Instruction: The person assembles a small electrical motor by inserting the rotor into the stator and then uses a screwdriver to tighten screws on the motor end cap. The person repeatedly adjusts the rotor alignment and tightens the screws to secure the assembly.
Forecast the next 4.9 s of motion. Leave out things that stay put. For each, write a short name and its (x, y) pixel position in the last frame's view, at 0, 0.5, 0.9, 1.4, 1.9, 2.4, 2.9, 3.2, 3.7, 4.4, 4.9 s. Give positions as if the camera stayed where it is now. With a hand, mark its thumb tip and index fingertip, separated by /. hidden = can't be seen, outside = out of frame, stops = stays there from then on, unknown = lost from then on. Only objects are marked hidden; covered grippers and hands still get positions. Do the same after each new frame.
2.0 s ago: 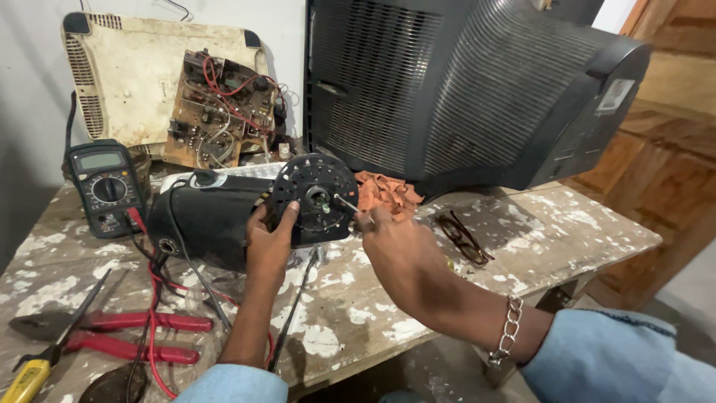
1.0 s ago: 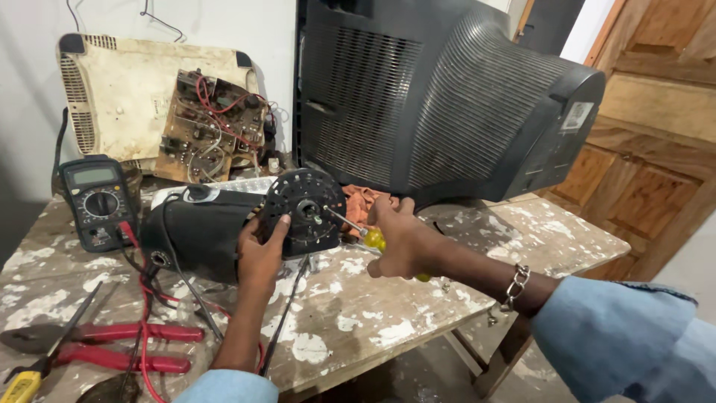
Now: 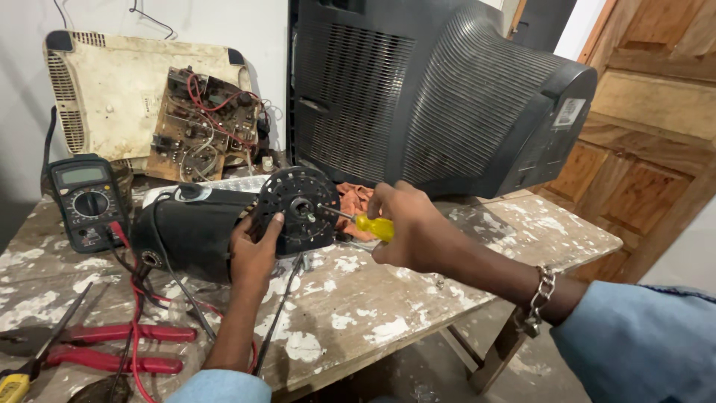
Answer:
screwdriver with translucent yellow handle: (367, 224) (361, 225) (363, 228) (360, 218) (347, 222) (343, 234) (353, 220) (329, 223) (335, 229) (335, 216) (340, 217)
right hand: (378, 250)/(378, 212) (372, 237)/(369, 222) (364, 261)/(364, 228) (379, 232)/(358, 215) (367, 236)/(355, 214) (353, 256)/(353, 249) (341, 243)/(341, 209) (346, 242)/(340, 233) (343, 251)/(339, 235) (350, 248)/(376, 230) (350, 240)/(381, 215)

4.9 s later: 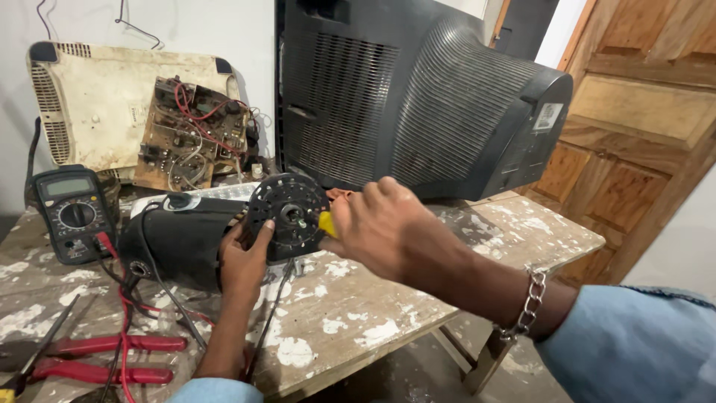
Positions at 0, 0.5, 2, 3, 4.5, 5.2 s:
right hand: (338, 245)/(369, 220) (345, 236)/(335, 233) (343, 238)/(346, 191) (346, 257)/(351, 224) (353, 244)/(339, 219) (358, 241)/(375, 215)

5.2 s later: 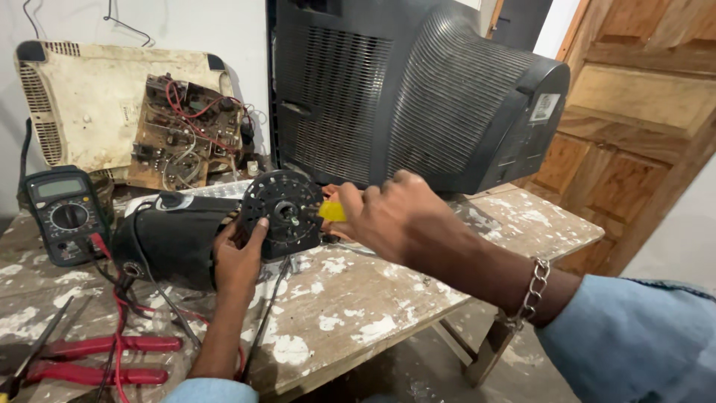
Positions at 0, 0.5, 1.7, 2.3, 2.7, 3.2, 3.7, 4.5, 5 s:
black motor with round perforated end cap: (281, 213) (279, 213) (282, 212) (280, 213) (274, 215) (267, 218) (270, 216) (276, 216) (286, 218)
screwdriver with translucent yellow handle: (331, 210) (330, 226) (340, 209) (379, 194) (433, 218) (414, 273) (409, 278) (391, 255) (316, 204)
left hand: (265, 219)/(261, 209) (263, 220)/(259, 212) (266, 218)/(261, 210) (265, 221)/(249, 210) (263, 228)/(242, 211) (257, 232)/(233, 214) (259, 231)/(237, 214) (265, 230)/(237, 211) (276, 232)/(243, 215)
right hand: (354, 237)/(371, 211) (342, 236)/(352, 233) (344, 205)/(383, 218) (411, 221)/(416, 201) (420, 246)/(419, 232) (423, 287)/(421, 271) (422, 288)/(424, 277) (398, 270)/(399, 249) (313, 221)/(321, 206)

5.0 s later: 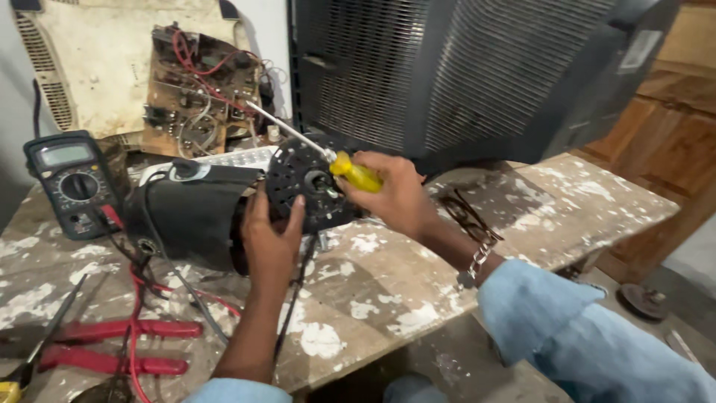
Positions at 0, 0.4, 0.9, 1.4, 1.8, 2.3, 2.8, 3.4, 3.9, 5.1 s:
screwdriver with translucent yellow handle: (345, 168) (330, 151) (318, 154) (317, 157) (315, 146) (320, 150) (313, 175) (352, 144) (394, 174) (424, 260)
left hand: (302, 198)/(267, 180) (313, 202)/(273, 181) (309, 202)/(269, 180) (311, 201)/(272, 181) (308, 203)/(270, 183) (309, 200)/(273, 180) (309, 201)/(268, 184) (304, 203)/(265, 183) (290, 198)/(250, 179) (296, 194)/(277, 181)
right hand: (341, 187)/(350, 170) (330, 169)/(335, 151) (327, 170)/(334, 153) (333, 167)/(335, 153) (321, 163)/(325, 144) (328, 170)/(335, 155) (339, 174)/(323, 164) (338, 166)/(359, 159) (378, 190)/(388, 177) (433, 276)/(433, 258)

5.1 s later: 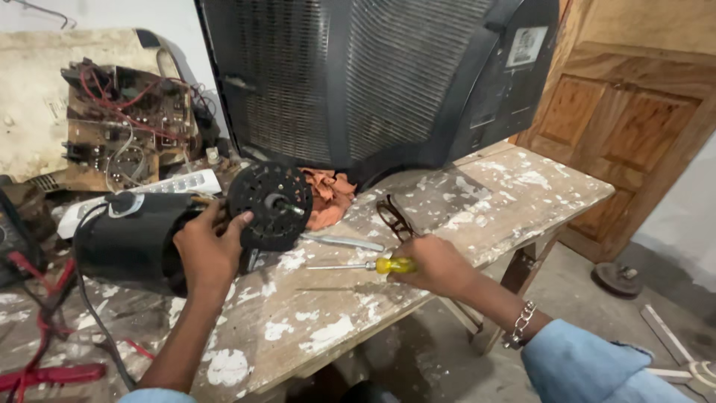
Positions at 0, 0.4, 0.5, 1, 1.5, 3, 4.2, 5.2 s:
black motor with round perforated end cap: (268, 207) (257, 204) (254, 203) (259, 203) (261, 203) (281, 195) (282, 195) (275, 197)
screwdriver with translucent yellow handle: (385, 265) (381, 264) (381, 263) (368, 259) (288, 289) (312, 215) (308, 216) (294, 224)
left hand: (247, 214)/(227, 203) (235, 219)/(213, 205) (232, 220)/(215, 208) (236, 222)/(222, 207) (239, 226)/(225, 215) (266, 216)/(254, 207) (275, 219)/(258, 203) (275, 221)/(253, 202)
right hand: (394, 281)/(394, 262) (390, 278)/(391, 263) (393, 276)/(391, 260) (374, 273)/(368, 256) (310, 267)/(286, 251) (300, 224)/(306, 215) (298, 217)/(310, 216) (284, 222)/(297, 219)

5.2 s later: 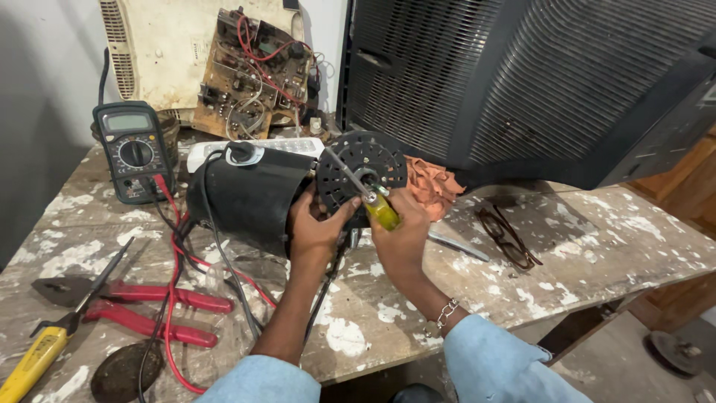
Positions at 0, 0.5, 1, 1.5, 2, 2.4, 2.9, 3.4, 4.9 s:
black motor with round perforated end cap: (361, 178) (361, 179) (360, 178) (356, 179) (351, 179) stops
screwdriver with translucent yellow handle: (378, 208) (358, 239) (360, 240) (351, 229) (351, 227) (350, 231) stops
left hand: (358, 201)/(338, 178) (351, 195)/(340, 181) (343, 192)/(336, 179) (336, 190)/(325, 170) (332, 178)/(325, 165) (325, 176)/(316, 167) (307, 170)/(314, 176) (308, 169)/(310, 174) (346, 204)/(324, 168)
right hand: (369, 204)/(382, 205) (380, 217)/(368, 200) (379, 218)/(367, 200) (380, 215)/(369, 202) (374, 222)/(362, 203) (374, 216)/(359, 201) (374, 217)/(360, 201) (361, 217)/(356, 201) (360, 229)/(354, 206)

